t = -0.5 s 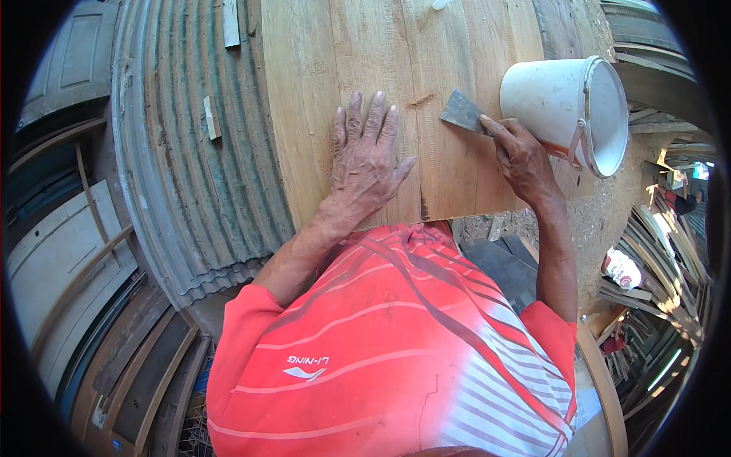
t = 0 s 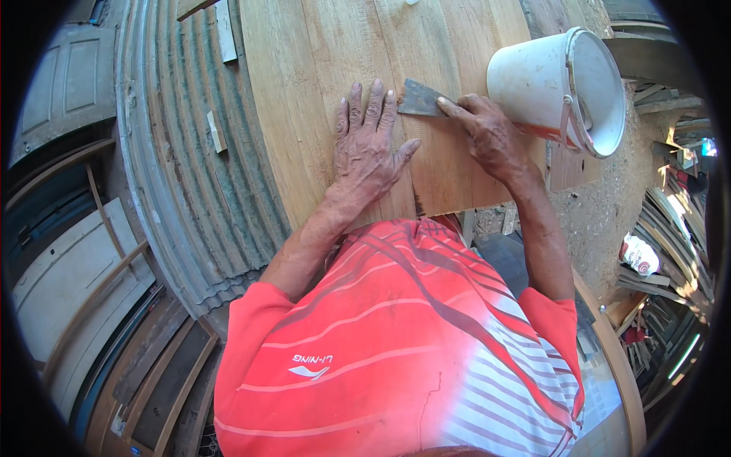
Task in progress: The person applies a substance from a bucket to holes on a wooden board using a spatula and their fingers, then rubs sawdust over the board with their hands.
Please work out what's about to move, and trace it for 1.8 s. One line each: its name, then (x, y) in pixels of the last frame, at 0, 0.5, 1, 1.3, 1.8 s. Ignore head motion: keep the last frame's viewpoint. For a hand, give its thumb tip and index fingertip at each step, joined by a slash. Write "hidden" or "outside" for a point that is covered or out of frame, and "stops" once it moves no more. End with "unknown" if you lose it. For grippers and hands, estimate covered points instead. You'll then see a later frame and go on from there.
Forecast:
metal spatula: (426, 101) (420, 119) (537, 200) (558, 185) (553, 177)
left hand: (414, 145)/(389, 96) (401, 142)/(383, 92) (436, 172)/(444, 138) (444, 176)/(452, 147) (443, 170)/(449, 145)
right hand: (469, 124)/(442, 102) (450, 154)/(441, 129) (539, 232)/(547, 215) (558, 212)/(567, 199) (552, 203)/(562, 192)

